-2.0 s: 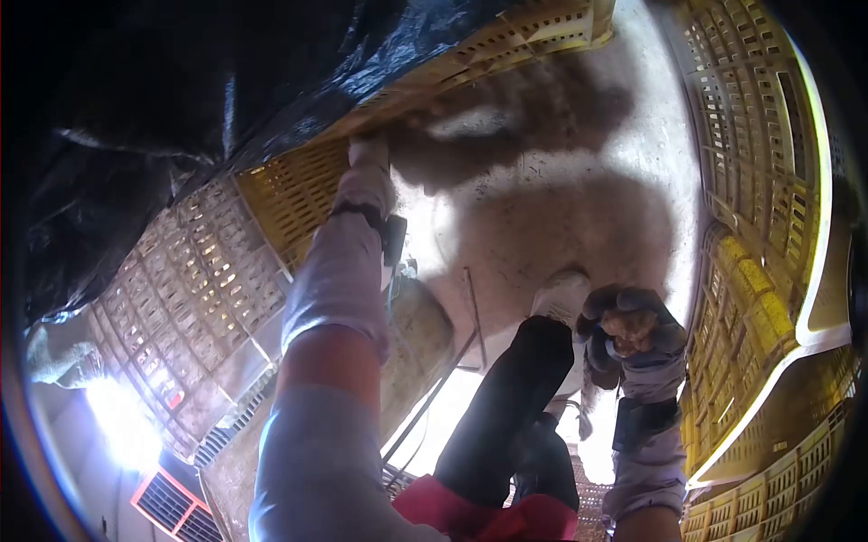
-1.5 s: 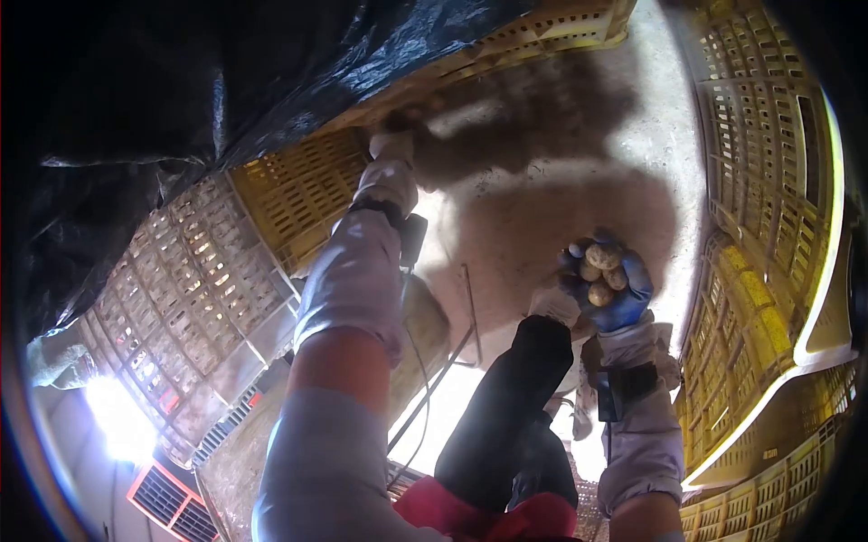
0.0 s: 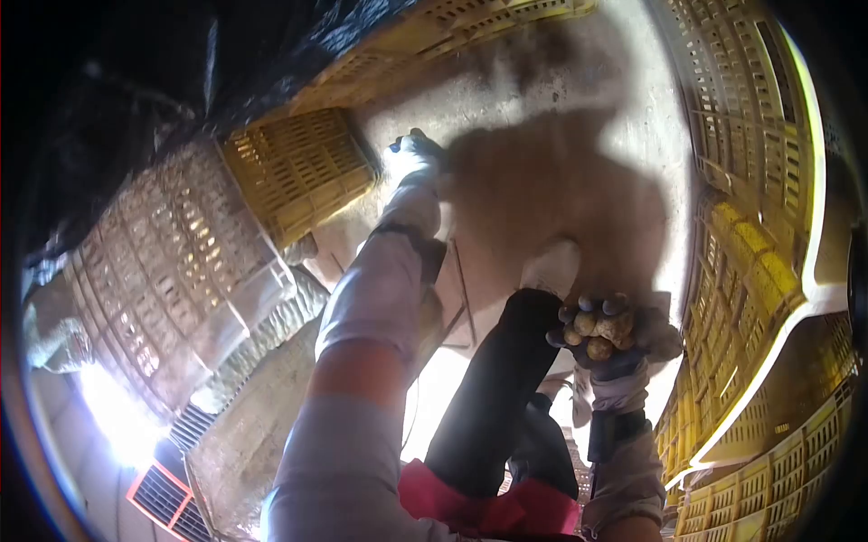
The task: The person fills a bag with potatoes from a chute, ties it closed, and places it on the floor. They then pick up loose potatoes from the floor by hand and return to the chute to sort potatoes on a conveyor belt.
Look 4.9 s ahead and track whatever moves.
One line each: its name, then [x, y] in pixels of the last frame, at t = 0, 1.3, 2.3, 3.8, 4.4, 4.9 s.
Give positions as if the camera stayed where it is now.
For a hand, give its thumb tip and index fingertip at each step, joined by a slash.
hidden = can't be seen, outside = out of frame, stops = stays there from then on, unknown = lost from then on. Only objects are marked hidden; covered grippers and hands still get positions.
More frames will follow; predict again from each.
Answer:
handful of small potatoes: [598, 329] outside hidden hidden hidden hidden
few small potatoes: [411, 141] outside hidden hidden hidden hidden
metal bag stand with green sack: [285, 413] [285, 413] outside outside outside outside
left hand: [415, 141]/[416, 141] outside outside [184, 517]/[183, 511] [131, 526]/[116, 504] unknown

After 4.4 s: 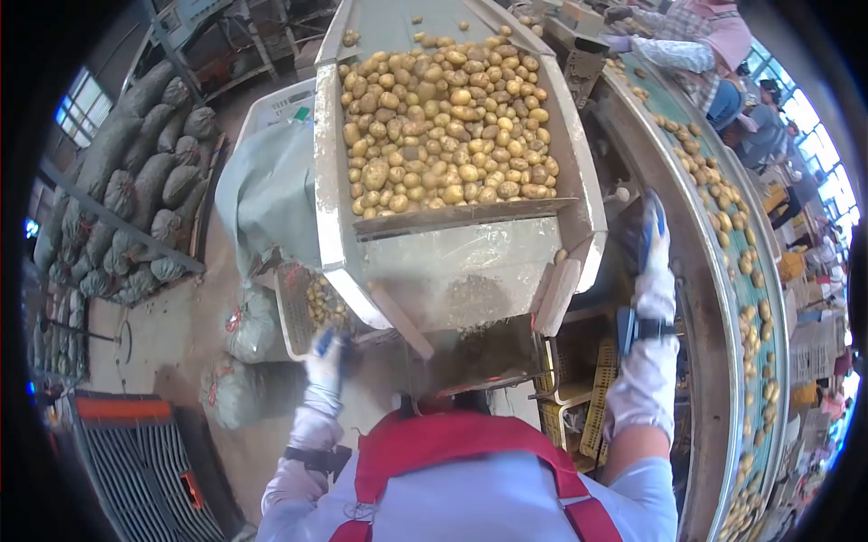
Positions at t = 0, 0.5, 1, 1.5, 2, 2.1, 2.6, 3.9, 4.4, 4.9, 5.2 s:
metal chute gate with lever: [464, 217] [464, 242] [484, 225] [482, 224] [469, 241] [466, 244] [464, 222] stops
left hand: [339, 338]/[333, 323] [360, 287]/[346, 252] [417, 161]/[419, 135] [551, 251]/[557, 234] [493, 277]/[501, 256] [480, 274]/[489, 252] [441, 200]/[454, 169] [483, 253]/[489, 239] [482, 242]/[483, 224] [445, 222]/[452, 194] [427, 199]/[432, 178]
right hand: [645, 208]/[643, 197] [613, 236]/[613, 231] [611, 215]/[609, 214] [605, 215]/[602, 213] [597, 240]/[596, 232] [596, 240]/[596, 231] [485, 194]/[491, 165] [587, 176]/[589, 169] [588, 195]/[586, 181] [496, 233]/[478, 208] [476, 177]/[467, 156]

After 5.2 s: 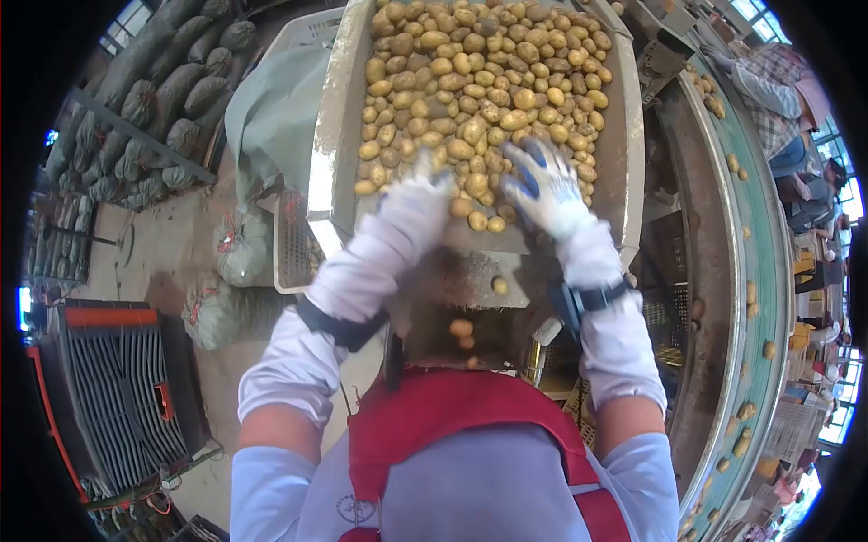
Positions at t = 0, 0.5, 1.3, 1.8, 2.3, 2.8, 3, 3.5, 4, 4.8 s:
pair of yellow potatoes: hidden hidden hidden [549, 181] [678, 212] [765, 332] hidden hidden hidden hidden
left hand: [430, 206]/[446, 173] [435, 203]/[446, 161] [441, 148]/[448, 127] [363, 173]/[375, 148] [253, 203]/[246, 177] [485, 228]/[495, 219] [483, 227]/[494, 214] [480, 223]/[488, 205] [441, 239]/[450, 205] [383, 252]/[389, 214]
right hand: [506, 194]/[505, 157] [519, 178]/[513, 148] [537, 174]/[524, 147] [540, 173]/[529, 151] [697, 210]/[685, 179] [784, 321]/[791, 309] [774, 328]/[784, 320] [772, 322]/[793, 312] [503, 238]/[504, 196] [435, 180]/[425, 158]

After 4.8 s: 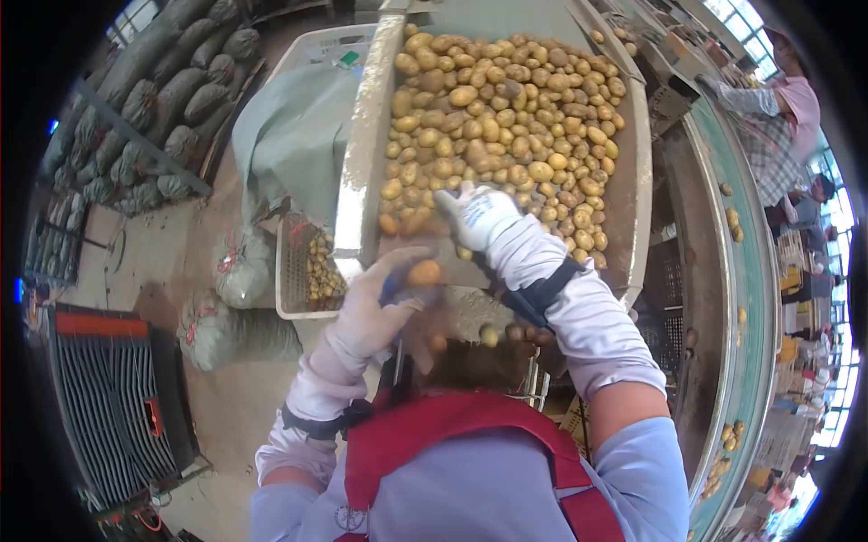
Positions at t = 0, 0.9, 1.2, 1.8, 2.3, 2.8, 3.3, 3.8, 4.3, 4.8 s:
handful of large yellow potatoes: hidden [628, 308] [750, 331] hidden hidden hidden hidden hidden hidden hidden
oval yellow potato: hidden hidden hidden hidden [599, 277] [755, 357] hidden hidden hidden hidden
left hand: [421, 297]/[426, 259] [503, 226]/[509, 198] [469, 205]/[468, 200] [461, 188]/[457, 162] [534, 301]/[542, 264] [480, 277]/[478, 208] [488, 235]/[482, 173] [505, 239]/[512, 190] [502, 332]/[509, 295] [481, 235]/[489, 221]
right hand: [460, 222]/[450, 199] [662, 289]/[645, 264] [754, 323]/[766, 322] [535, 189]/[539, 161] [607, 275]/[601, 251] [748, 362]/[748, 322] [533, 256]/[542, 221] [566, 239]/[570, 209] [525, 315]/[521, 281] [511, 256]/[512, 221]

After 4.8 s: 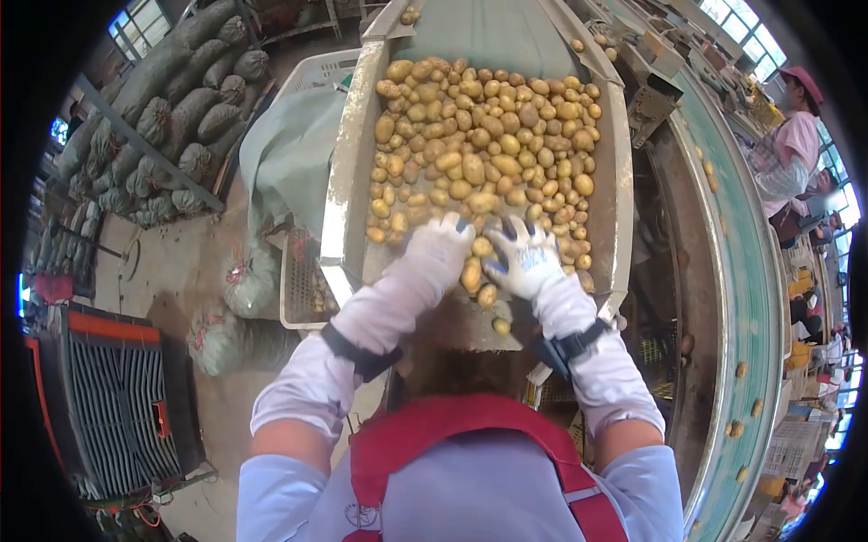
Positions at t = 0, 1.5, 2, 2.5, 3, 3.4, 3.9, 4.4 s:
metal chute gate with lever: [472, 271] [472, 271] [472, 271] [474, 287] [470, 286] [464, 294] [472, 285] [472, 285]
handful of yellow potatoes: hidden [611, 276] [745, 371] [739, 383] hidden hidden hidden hidden
oblong potato: hidden hidden hidden hidden hidden [542, 329] [590, 346] [748, 368]
left hand: [457, 246]/[466, 233] [581, 268]/[596, 238] [530, 333]/[540, 309] [555, 320]/[560, 304] [537, 330]/[554, 310] [507, 345]/[513, 317] [565, 357]/[589, 323] [513, 336]/[546, 309]
right hand: [489, 266]/[490, 233] [640, 271]/[622, 252] [725, 332]/[743, 324] [623, 305]/[622, 289] [624, 303]/[620, 288] [606, 311]/[605, 294] [612, 330]/[581, 309] [740, 350]/[729, 305]

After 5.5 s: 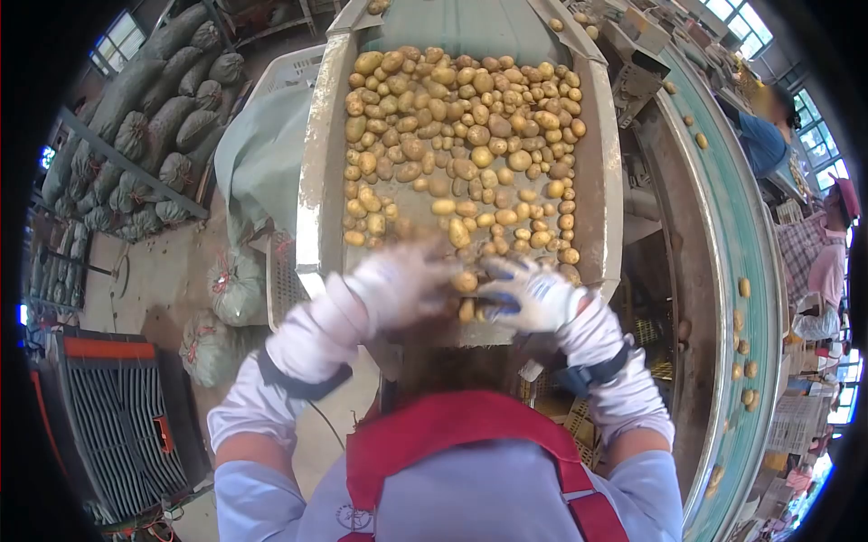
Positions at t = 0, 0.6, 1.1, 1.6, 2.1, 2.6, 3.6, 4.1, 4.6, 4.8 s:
couple of yellow potatoes: hidden hidden hidden [410, 207] [584, 266] [755, 375] hidden hidden hidden hidden
yellow potato: hidden hidden hidden hidden hidden hidden [489, 272] [629, 308] [755, 395] hidden
left hand: [439, 308]/[459, 265] [394, 223]/[406, 206] [426, 210]/[456, 185] [420, 197]/[429, 179] [577, 280]/[608, 246] [499, 273]/[522, 257] [485, 285]/[499, 259] [615, 308]/[658, 290] [446, 222]/[446, 188] [484, 253]/[493, 222]
right hand: [492, 323]/[484, 284] [490, 254]/[498, 212] [469, 208]/[480, 186] [480, 249]/[460, 231] [607, 239]/[579, 214] [784, 344]/[782, 347] [536, 229]/[533, 212] [635, 286]/[632, 268] [760, 371]/[774, 374] [753, 336]/[754, 306]

